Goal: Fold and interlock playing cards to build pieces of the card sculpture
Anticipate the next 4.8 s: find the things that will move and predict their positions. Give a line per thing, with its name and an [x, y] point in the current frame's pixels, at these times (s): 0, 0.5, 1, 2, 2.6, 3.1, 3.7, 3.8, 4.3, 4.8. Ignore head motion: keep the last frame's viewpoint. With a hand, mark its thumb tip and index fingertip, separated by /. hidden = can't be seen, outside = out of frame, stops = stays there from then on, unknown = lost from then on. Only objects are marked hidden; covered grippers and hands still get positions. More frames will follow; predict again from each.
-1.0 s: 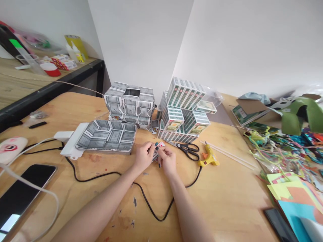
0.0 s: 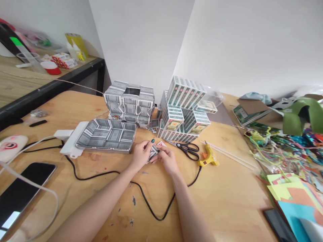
folded playing cards: [153, 152] [159, 147] [161, 150] [161, 150] [160, 149] stops
left hand: [153, 143]/[155, 147] [157, 147]/[159, 146] [156, 151]/[160, 147] [154, 152]/[160, 147] [155, 150]/[159, 147] [155, 151]/[159, 148] [153, 152]/[159, 148] [154, 152]/[159, 148] [153, 153]/[160, 147] [155, 150]/[157, 146]
right hand: [158, 152]/[153, 147] [163, 148]/[160, 146] [164, 148]/[163, 147] [168, 148]/[163, 146] [164, 149]/[161, 147] [163, 151]/[160, 148] [163, 150]/[159, 149] [163, 150]/[160, 149] [164, 149]/[162, 149] [166, 148]/[163, 148]

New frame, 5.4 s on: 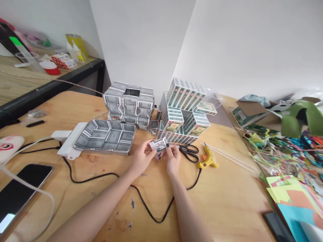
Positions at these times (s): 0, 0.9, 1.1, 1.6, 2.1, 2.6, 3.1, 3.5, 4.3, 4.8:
folded playing cards: [158, 145] [150, 151] [151, 152] [151, 150] [152, 152] [153, 153] [152, 153] [152, 154] [154, 159] [154, 160]
left hand: [155, 150]/[154, 141] [149, 144]/[149, 143] [151, 146]/[153, 145] [145, 145]/[150, 144] [147, 149]/[153, 146] [147, 149]/[154, 145] [147, 149]/[153, 147] [147, 149]/[153, 148] [153, 151]/[155, 148] [152, 152]/[155, 146]
right hand: [168, 146]/[167, 150] [155, 151]/[156, 149] [154, 152]/[154, 152] [154, 152]/[156, 148] [156, 150]/[157, 149] stops

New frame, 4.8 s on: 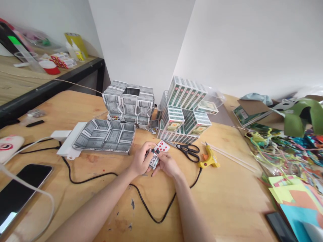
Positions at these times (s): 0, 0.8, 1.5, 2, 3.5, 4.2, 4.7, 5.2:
folded playing cards: [154, 160] [154, 157] [153, 156] [153, 157] [157, 150] [157, 149] [157, 149] [159, 151]
left hand: [152, 152]/[155, 146] [155, 149]/[157, 151] [153, 145]/[156, 150] [154, 148]/[153, 156] [154, 149]/[157, 147] [154, 149]/[154, 149] [155, 150]/[155, 149] [154, 153]/[160, 146]
right hand: [157, 153]/[151, 157] [156, 152]/[151, 156] [155, 151]/[152, 158] [154, 151]/[154, 160] [163, 150]/[161, 148] [160, 152]/[158, 148] [159, 152]/[158, 147] [165, 150]/[161, 146]

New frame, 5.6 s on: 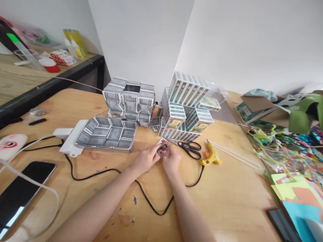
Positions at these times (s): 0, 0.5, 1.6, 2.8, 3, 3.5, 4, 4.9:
folded playing cards: [163, 150] [160, 147] [160, 147] [159, 145] [159, 146] [158, 143] [157, 144] [158, 150]
left hand: [155, 154]/[162, 146] [156, 147]/[159, 144] [156, 148]/[158, 144] [154, 147]/[157, 144] [153, 147]/[157, 143] [154, 148]/[157, 138] [151, 149]/[157, 138] [154, 144]/[160, 141]
right hand: [169, 151]/[164, 143] [165, 147]/[162, 144] [165, 147]/[162, 146] [162, 148]/[160, 145] [162, 148]/[161, 145] [161, 148]/[161, 144] [162, 149]/[160, 144] [162, 146]/[157, 143]

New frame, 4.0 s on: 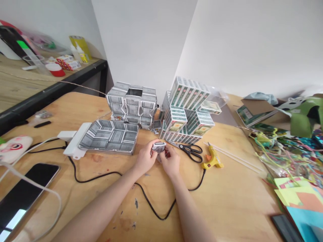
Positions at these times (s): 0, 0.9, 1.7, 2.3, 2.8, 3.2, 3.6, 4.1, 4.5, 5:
folded playing cards: [158, 147] [160, 152] [164, 148] [165, 152] [163, 149] stops
left hand: [153, 151]/[159, 141] [155, 146]/[161, 144] [156, 149]/[157, 145] [165, 160]/[165, 154] [160, 156]/[162, 142] [160, 156]/[163, 142] [159, 156]/[163, 144] [161, 157]/[164, 145] [161, 157]/[164, 143] [160, 150]/[162, 143]
right hand: [163, 152]/[162, 146] [164, 149]/[159, 146] [170, 146]/[165, 144] [168, 146]/[166, 142] [169, 146]/[167, 142] [167, 146]/[166, 141] [164, 148]/[165, 143] [164, 149]/[167, 145] [164, 151]/[171, 143] [158, 155]/[166, 144]

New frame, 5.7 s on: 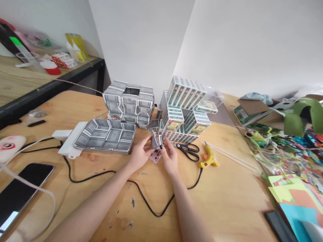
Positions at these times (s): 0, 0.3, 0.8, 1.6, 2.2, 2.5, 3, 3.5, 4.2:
folded playing cards: [157, 141] [158, 146] [157, 147] [157, 147] [157, 147] [157, 147] [156, 146] [156, 147] [154, 149]
left hand: [155, 150]/[153, 135] [151, 152]/[158, 139] [152, 153]/[159, 140] [154, 152]/[158, 140] [153, 153]/[158, 140] [152, 152]/[158, 140] [151, 151]/[157, 139] [154, 153]/[159, 140] [153, 143]/[151, 149]
right hand: [162, 148]/[164, 137] [162, 146]/[160, 142] [163, 146]/[160, 142] [162, 147]/[157, 150] [162, 145]/[160, 155] [163, 145]/[158, 152] [156, 151]/[153, 147] [158, 150]/[155, 148] [151, 155]/[154, 153]

